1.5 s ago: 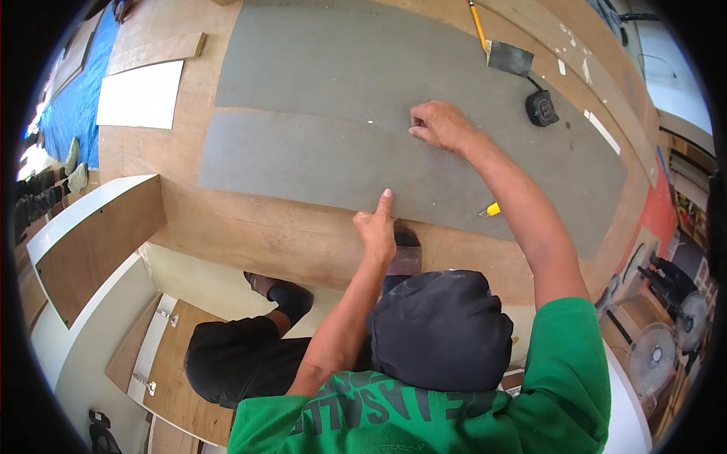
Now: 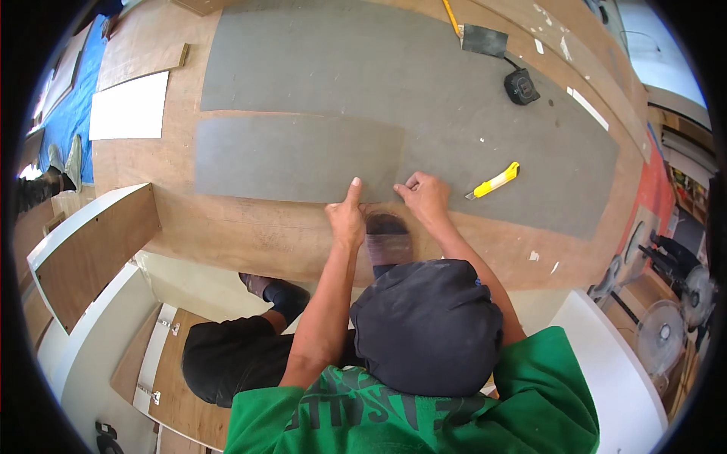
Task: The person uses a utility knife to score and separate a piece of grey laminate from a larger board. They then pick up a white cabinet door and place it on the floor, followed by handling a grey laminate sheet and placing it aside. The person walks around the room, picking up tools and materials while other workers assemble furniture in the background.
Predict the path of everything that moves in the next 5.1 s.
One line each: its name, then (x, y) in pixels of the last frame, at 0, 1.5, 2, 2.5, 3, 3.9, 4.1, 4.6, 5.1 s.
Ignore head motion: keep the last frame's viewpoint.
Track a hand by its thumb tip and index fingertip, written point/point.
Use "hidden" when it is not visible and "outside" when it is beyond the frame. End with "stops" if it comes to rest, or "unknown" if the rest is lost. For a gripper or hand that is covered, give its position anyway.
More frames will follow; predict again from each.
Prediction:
small cut laminate piece, grey on one side and white on the other: (298, 159) (39, 287) (109, 179) (185, 173) (83, 121) (133, 101) (134, 102) (129, 107) (141, 120)
yellow utility knife: (495, 182) (494, 164) (397, 109) (360, 146) stops
white laminate panel: (128, 108) (128, 108) (128, 108) (128, 108) (128, 108) hidden hidden hidden (137, 160)
right hand: (398, 186)/(410, 189) (486, 165)/(497, 162) (400, 128)/(407, 107) (210, 156)/(209, 120) (114, 126)/(105, 120) (178, 93)/(194, 73) (179, 89)/(193, 75) (167, 98)/(174, 63) (176, 108)/(180, 94)

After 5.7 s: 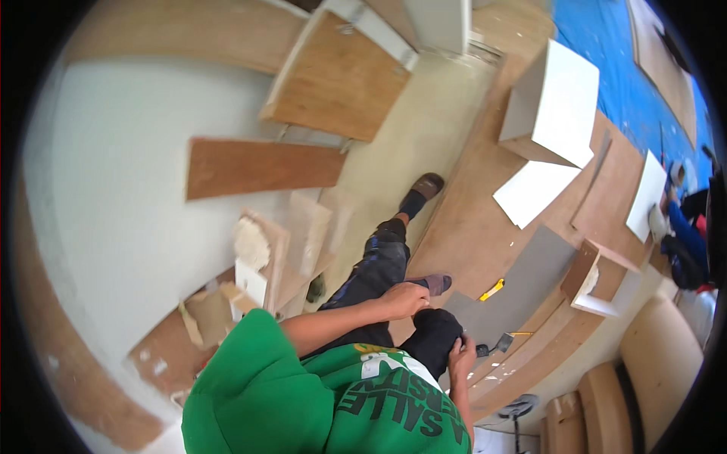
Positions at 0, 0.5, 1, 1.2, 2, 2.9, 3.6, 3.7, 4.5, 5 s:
long white laminate strip: (251, 280) (251, 280) (251, 280) (251, 280) (249, 284) (313, 308) (549, 325) (563, 293) (550, 177) (550, 177)
small open cardboard box: (222, 312) (222, 312) (222, 312) (222, 312) (246, 324) (245, 318) (246, 315) (243, 313) (222, 321) hidden
left hand: (424, 304)/(421, 301) (351, 323)/(351, 321) (295, 326)/(300, 326) (275, 328)/(294, 327) (283, 331)/(287, 326) (283, 330)/(284, 325) (277, 332)/(283, 334) (272, 331)/(275, 331) (354, 288)/(356, 275) (453, 241)/(458, 229)
right hand: (458, 338)/(466, 331) (436, 356)/(454, 343) (102, 419)/(108, 407) unknown

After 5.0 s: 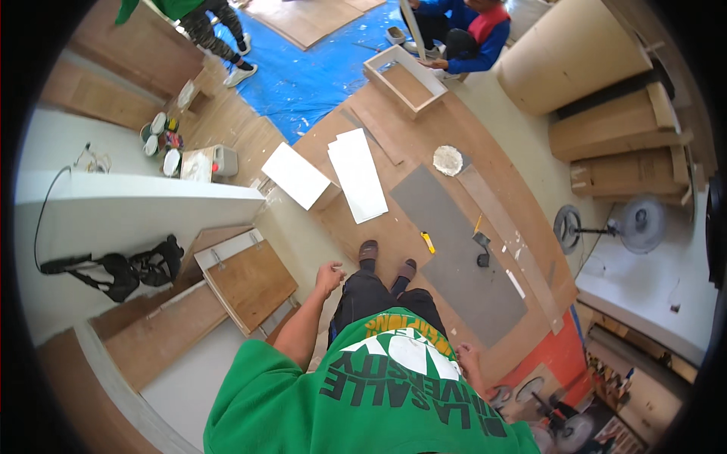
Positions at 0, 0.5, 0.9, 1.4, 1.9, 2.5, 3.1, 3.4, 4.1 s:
black tape measure: (483, 260) (483, 260) (483, 260) (483, 260) (483, 260) (483, 260) (481, 257) (469, 255) (467, 234)
dark rectangular scraper plate: (482, 239) (482, 239) (482, 239) (482, 239) (482, 239) (482, 239) (482, 239) (482, 239) (466, 245)
left hand: (342, 273)/(340, 267) (351, 261)/(349, 263) (393, 278)/(389, 278) (424, 289)/(419, 289) (424, 284)/(420, 283) (427, 307)/(424, 299) (421, 306)/(420, 296) (420, 300)/(416, 295) (413, 243)/(417, 238)
right hand: (458, 346)/(457, 344) (442, 363)/(442, 360) (429, 385)/(426, 383) (465, 387)/(463, 383) (474, 369)/(472, 367) (472, 323)/(474, 322) (472, 257)/(485, 254) (461, 260)/(470, 250) (469, 225)/(471, 228)

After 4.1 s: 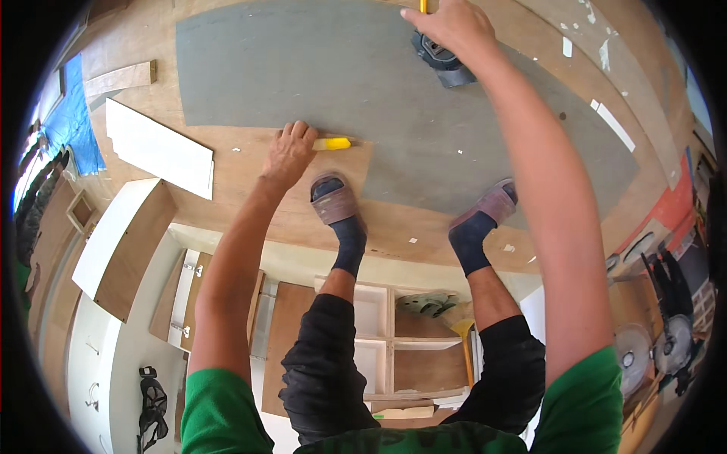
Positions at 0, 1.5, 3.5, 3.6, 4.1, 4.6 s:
large grey laminate sheet: (398, 91) (398, 91) (435, 106) (439, 107) (483, 129) (625, 174)
yellow utility knife: (327, 144) (454, 262) (474, 333) (477, 335) (368, 310) outside
black tape measure: (434, 49) (441, 342) (487, 371) (490, 369) (396, 348) outside
yellow pencil: (424, 7) (463, 274) (472, 370) (476, 370) hidden hidden
dark rectangular scraper plate: (457, 76) (435, 268) (462, 375) (465, 374) hidden hidden
left hand: (317, 150)/(317, 134) (467, 290)/(457, 274) (463, 379)/(454, 365) (469, 379)/(459, 364) (366, 324)/(385, 327) outside/(393, 436)
right hand: (426, 19)/(443, 23) (441, 303)/(454, 278) (484, 194)/(465, 206) (486, 193)/(466, 207) (505, 225)/(499, 213) (673, 321)/(673, 275)

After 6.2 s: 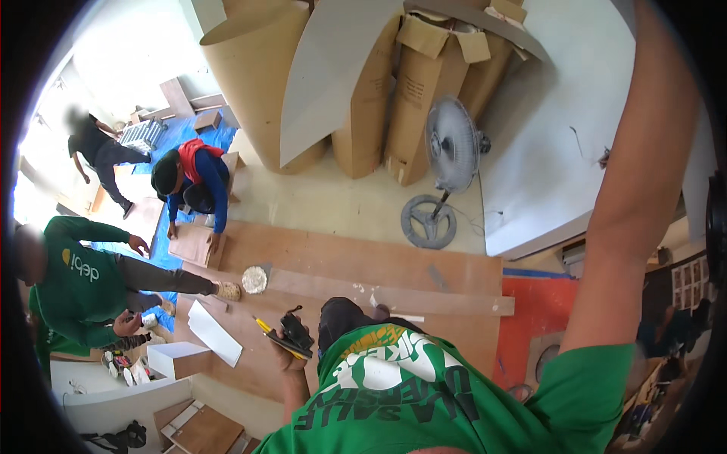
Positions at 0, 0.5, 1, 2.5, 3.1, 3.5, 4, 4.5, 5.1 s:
large grey laminate sheet: hidden hidden outside outside outside (131, 56) stops
yellow utility knife: (267, 329) (265, 275) hidden (282, 189) (278, 157) (260, 191) (233, 233) (209, 253) (199, 262)
black tape measure: (295, 335) (289, 277) (284, 220) hidden hidden hidden hidden hidden hidden
yellow pencil: (286, 347) (281, 292) (275, 232) (298, 195) (296, 158) (280, 184) (247, 222) (206, 209) (187, 226)
dark rectangular scraper plate: hidden hidden hidden (297, 191) (300, 152) (281, 178) (245, 213) (221, 233) (195, 230)
left hand: (270, 338)/(281, 334) (265, 276)/(277, 278) (264, 215)/(277, 211) (279, 186)/(288, 183) (283, 149)/(293, 147) (267, 177)/(272, 176) (237, 216)/(245, 217) (204, 247)/(212, 240) (199, 250)/(208, 247)

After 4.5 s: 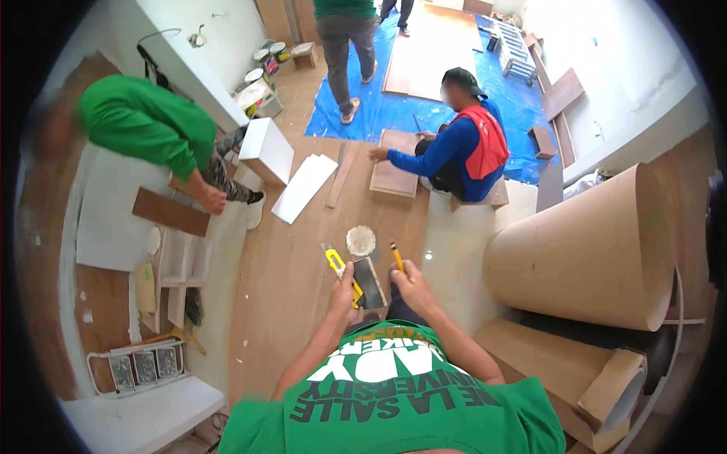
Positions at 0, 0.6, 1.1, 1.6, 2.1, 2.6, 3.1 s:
yellow utility knife: (341, 270) (335, 244) (330, 239) (324, 240) (366, 242) (445, 285) (447, 299)
yellow pencil: (398, 259) (378, 222) (340, 234) (332, 220) (367, 230) (453, 283) (455, 294)
dark rectangular scraper plate: (367, 284) (372, 239) (338, 242) (333, 233) (372, 238) hidden hidden
left hand: (348, 264)/(360, 268) (349, 244)/(356, 252) (323, 243)/(344, 240) (317, 237)/(334, 232) (173, 228)/(166, 224) (124, 244)/(110, 237) (116, 240)/(109, 242)
right hand: (395, 272)/(396, 268) (373, 238)/(376, 235) (337, 246)/(340, 239) (323, 246)/(326, 242) (373, 252)/(377, 239) (444, 299)/(453, 293) (443, 308)/(453, 307)

